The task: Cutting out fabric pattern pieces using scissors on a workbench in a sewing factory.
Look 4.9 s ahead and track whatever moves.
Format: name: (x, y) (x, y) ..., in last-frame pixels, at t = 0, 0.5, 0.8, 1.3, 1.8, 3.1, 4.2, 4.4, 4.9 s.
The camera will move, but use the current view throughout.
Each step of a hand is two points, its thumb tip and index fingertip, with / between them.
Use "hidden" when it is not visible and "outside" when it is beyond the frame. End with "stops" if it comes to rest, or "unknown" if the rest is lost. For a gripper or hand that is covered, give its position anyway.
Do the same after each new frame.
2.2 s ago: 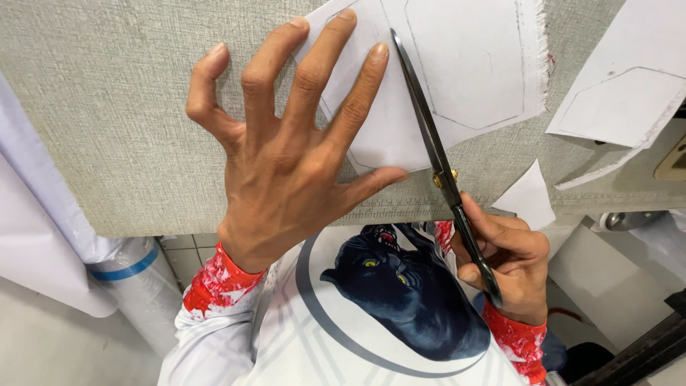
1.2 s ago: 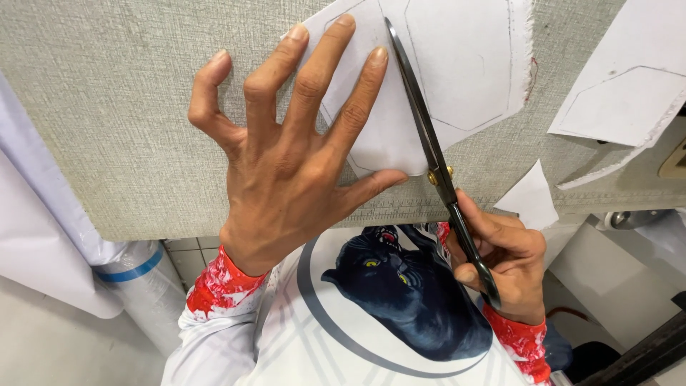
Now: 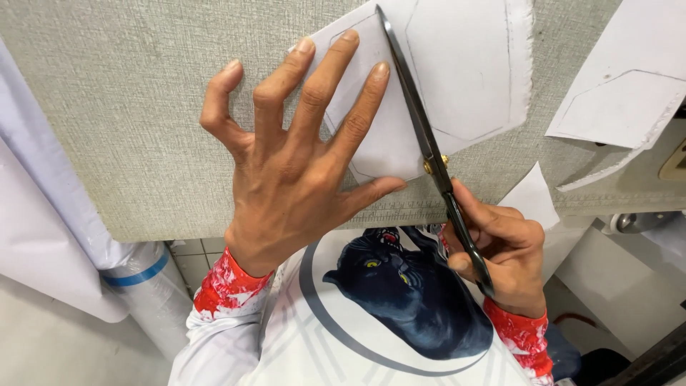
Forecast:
black tailor's scissors: (435, 164) (437, 161) (477, 187) (614, 227) outside outside (532, 220) (549, 199) (606, 231)
white marked fabric piece: (373, 109) (372, 108) (374, 132) (361, 115) (361, 115) (361, 115) (432, 128) (444, 109) (445, 133)
white fabric piece with frayed edge and red thread: (463, 66) (462, 54) (504, 82) (504, 82) (504, 82) outside outside stops
white angular fabric scrap: (533, 198) (533, 198) (533, 198) (533, 198) (533, 198) (533, 198) (533, 198) (512, 220) hidden
left hand: (417, 188)/(382, 68) (430, 204)/(390, 77) (430, 259)/(404, 143) unknown
right hand: (451, 261)/(462, 182) (450, 261)/(456, 179) (468, 276)/(492, 202) (517, 278)/(611, 250) (613, 243)/outside (600, 203)/outside (516, 248)/(557, 233) (520, 234)/(572, 228) (546, 283)/(609, 262)

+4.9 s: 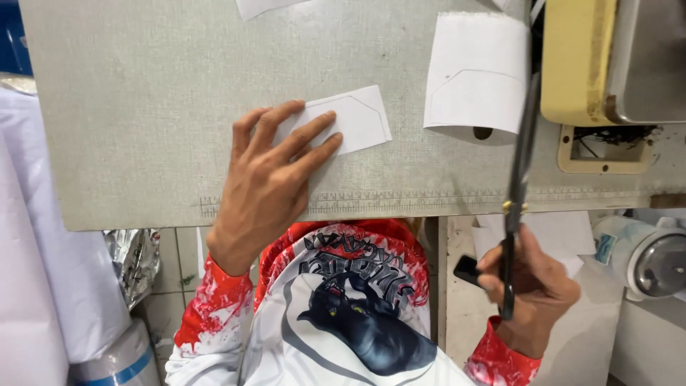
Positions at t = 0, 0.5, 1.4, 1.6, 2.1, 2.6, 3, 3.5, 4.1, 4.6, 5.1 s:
black tailor's scissors: (514, 206) (463, 269) (441, 259) (441, 258) (441, 259) (440, 256) (440, 257) (440, 258) stops
white marked fabric piece: (338, 124) (346, 166) (348, 173) (348, 174) (350, 172) (351, 171) stops
left hand: (325, 158)/(340, 135) (363, 185)/(358, 158) (366, 186)/(355, 164) (366, 189)/(356, 165) (368, 186)/(356, 163) (368, 184)/(356, 164) (367, 181)/(355, 162) stops
right hand: (484, 276)/(527, 236) (494, 336)/(479, 277) (465, 324)/(458, 269) (469, 323)/(459, 269) (461, 322)/(459, 267) (459, 320)/(458, 266) (460, 322)/(459, 267) (458, 324)/(459, 268) (458, 322)/(459, 267) (459, 327)/(461, 271) (460, 331)/(465, 273)

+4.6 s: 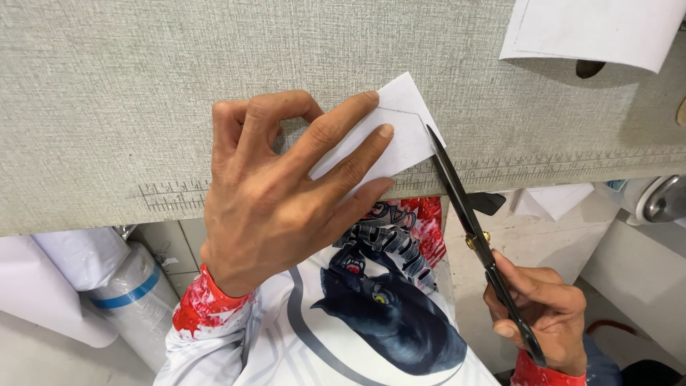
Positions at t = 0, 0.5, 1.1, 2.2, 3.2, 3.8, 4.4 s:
black tailor's scissors: (478, 239) (480, 241) (479, 245) (472, 241) (462, 236) (453, 226) (468, 221)
white marked fabric piece: (372, 134) (373, 133) (375, 130) (380, 130) (382, 134) (388, 145) (364, 151)
left hand: (401, 170)/(384, 132) (401, 167)/(385, 132) (403, 164)/(385, 133) (402, 162)/(390, 135) (409, 165)/(398, 136) (412, 179)/(406, 145) (345, 175)/(405, 159)
right hand: (494, 325)/(502, 255) (495, 328)/(507, 258) (495, 331)/(505, 257) (496, 325)/(502, 254) (479, 328)/(488, 249) (473, 319)/(477, 239) (474, 315)/(489, 239)

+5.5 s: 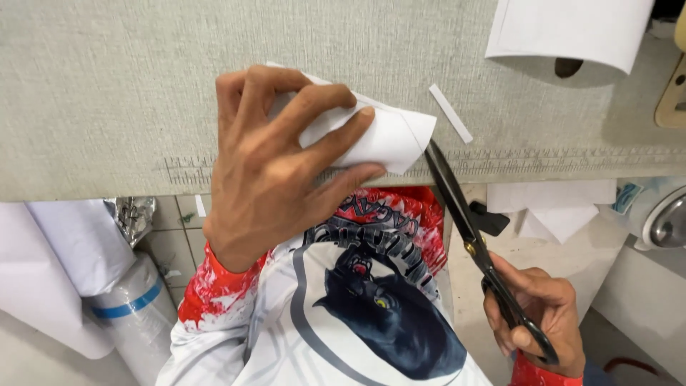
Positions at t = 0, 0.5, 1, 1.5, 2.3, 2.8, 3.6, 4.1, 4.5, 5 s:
black tailor's scissors: (475, 247) (470, 243) (482, 250) (472, 247) (462, 233) (463, 234) (464, 240) (467, 242) (467, 244) (461, 237)
white marked fabric piece: (354, 127) (347, 112) (351, 118) (348, 123) (351, 121) stops
left hand: (394, 170)/(365, 114) (386, 161)/(370, 113) (385, 153)/(367, 102) (382, 161)/(364, 104) (385, 160)/(367, 102) (385, 159)/(370, 103) (387, 157)/(370, 103) (385, 152)/(371, 105) (380, 136)/(371, 104) (380, 137)/(372, 105)
right hand: (510, 332)/(494, 255) (507, 320)/(492, 253) (522, 327)/(506, 259) (511, 321)/(496, 255) (491, 313)/(486, 245) (487, 315)/(486, 246) (484, 322)/(489, 252) (486, 325)/(492, 253) (486, 325)/(494, 256) (483, 319)/(486, 248)

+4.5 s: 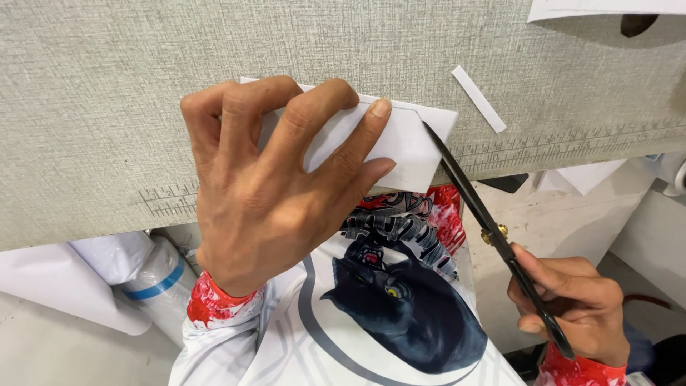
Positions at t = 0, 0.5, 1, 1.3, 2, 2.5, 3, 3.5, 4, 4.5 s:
black tailor's scissors: (494, 234) (489, 230) (486, 228) (490, 231) (502, 241) (491, 231) (489, 227) (487, 223) stops
white marked fabric piece: (357, 134) (360, 133) (350, 132) (340, 117) (330, 106) stops
left hand: (397, 157)/(382, 110) (398, 157)/(383, 111) (395, 152)/(381, 112) (387, 160)/(345, 115) (392, 196)/(341, 103) (390, 193)/(343, 104) (385, 194)/(342, 106) stops
right hand: (518, 323)/(526, 247) (517, 323)/(518, 242) (509, 320)/(517, 240) (522, 324)/(515, 241) (542, 338)/(525, 248) (531, 328)/(515, 239) (533, 325)/(512, 235) (524, 319)/(515, 233) (517, 318)/(514, 232) (513, 319)/(515, 235)

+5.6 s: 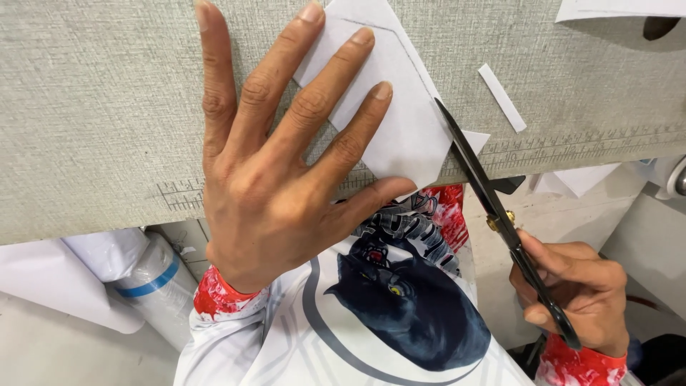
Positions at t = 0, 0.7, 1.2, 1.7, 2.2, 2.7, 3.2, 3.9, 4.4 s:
black tailor's scissors: (501, 220) (500, 222) (498, 218) (495, 218) (494, 220) (490, 219) (484, 213) (484, 211) (481, 208)
white marked fabric piece: (375, 95) (376, 95) (378, 96) (380, 95) (381, 95) (384, 94) (385, 97) (388, 102) (390, 104)
left hand: (424, 192)/(383, 102) (424, 194)/(384, 103) (426, 199)/(386, 102) (427, 197)/(389, 104) (427, 195)/(390, 105) (434, 193)/(390, 105) (435, 197)/(393, 108) stops
right hand: (524, 312)/(531, 232) (513, 312)/(528, 234) (520, 310)/(526, 230) (517, 311)/(526, 230) (510, 309)/(524, 233) (513, 312)/(523, 234) (504, 309)/(515, 228) (508, 308)/(514, 225) (500, 308)/(511, 225)

